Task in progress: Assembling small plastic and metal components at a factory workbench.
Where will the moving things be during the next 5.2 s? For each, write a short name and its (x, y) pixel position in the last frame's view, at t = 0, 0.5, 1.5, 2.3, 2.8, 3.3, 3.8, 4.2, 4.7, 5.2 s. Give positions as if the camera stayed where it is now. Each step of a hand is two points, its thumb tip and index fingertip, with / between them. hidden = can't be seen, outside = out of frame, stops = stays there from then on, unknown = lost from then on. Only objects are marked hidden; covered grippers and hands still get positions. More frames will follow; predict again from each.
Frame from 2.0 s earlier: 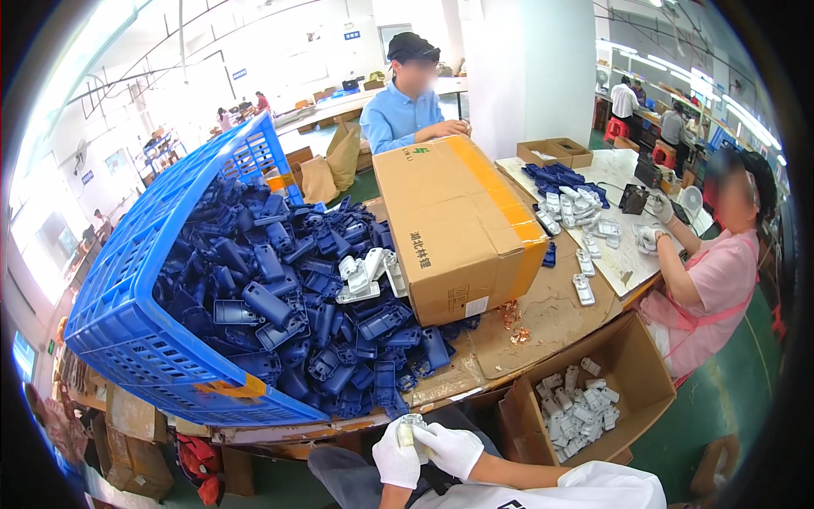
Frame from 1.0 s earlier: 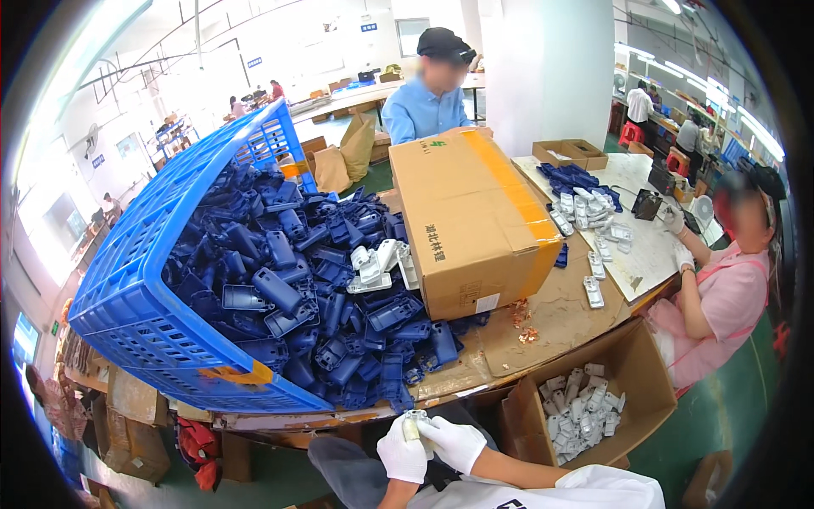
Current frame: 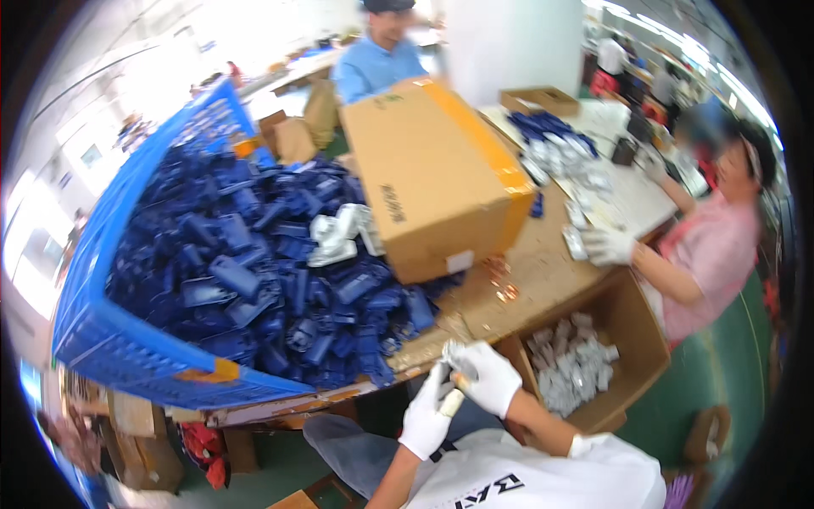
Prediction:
white plastic casing: (454, 356) (535, 268) (555, 240) stops
white plastic casing: hidden hidden hidden hidden (350, 219) (348, 258) (411, 352) (420, 372) (421, 370) (429, 370)
left hand: (458, 394)/(438, 364) (415, 441)/(419, 439) (401, 436)/(399, 431) (338, 235)/(337, 237) (343, 228)/(337, 219) (353, 261)/(356, 270) (411, 364)/(393, 343) (420, 380)/(410, 359) (421, 379)/(405, 364) (433, 378)/(416, 364)
right hand: (454, 379)/(450, 355) (535, 282)/(541, 270) (510, 271)/(498, 260) (521, 264)/(518, 264) (522, 262)/(520, 260) (530, 259)/(527, 252) (443, 349)/(440, 348) (427, 370)/(423, 364) (433, 368)/(430, 363) (434, 371)/(429, 364)

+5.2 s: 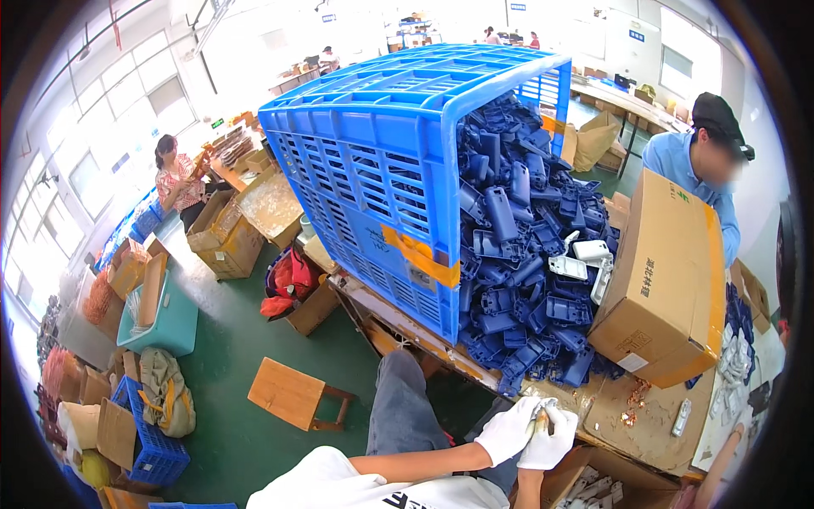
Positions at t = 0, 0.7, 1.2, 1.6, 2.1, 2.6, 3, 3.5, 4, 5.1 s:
white plastic casing: (539, 414) (541, 433) (519, 424) (522, 427) (521, 423) (529, 418) (540, 407) (531, 397) (575, 424) (569, 434)
left hand: (533, 422)/(535, 401) (536, 435)/(545, 418) (517, 429)/(518, 415) (514, 431)/(527, 409) (514, 419)/(528, 406) (526, 413)/(535, 405) (540, 399)/(541, 394) (528, 392)/(536, 384) (581, 427)/(587, 420) (573, 427)/(580, 421)
right hand: (542, 418)/(546, 410) (542, 428)/(544, 423) (524, 422)/(532, 406) (525, 431)/(531, 419) (521, 424)/(531, 416) (533, 426)/(538, 414) (526, 433)/(556, 408) (516, 415)/(531, 401) (544, 439)/(575, 426) (545, 445)/(572, 435)

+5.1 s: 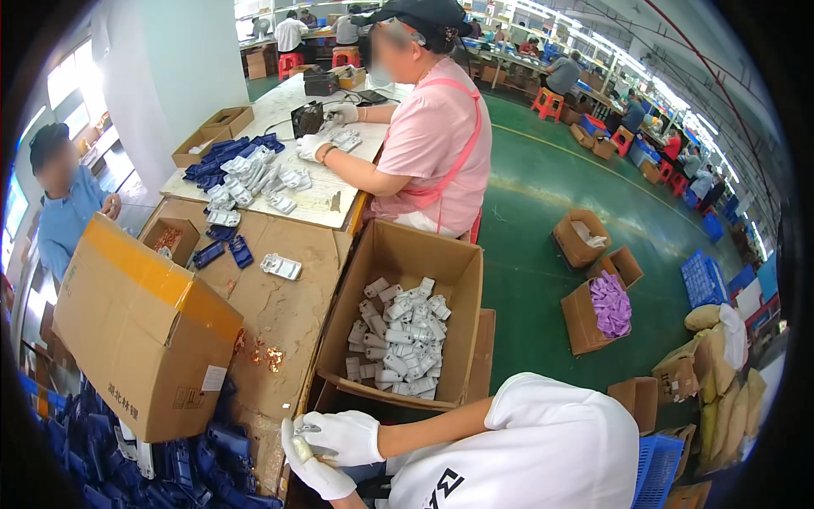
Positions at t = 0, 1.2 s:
white plastic casing: (303, 436) (305, 453)
left hand: (293, 440)/(287, 421) (276, 460)/(282, 426)
right hand: (320, 459)/(303, 434) (328, 467)/(307, 456)

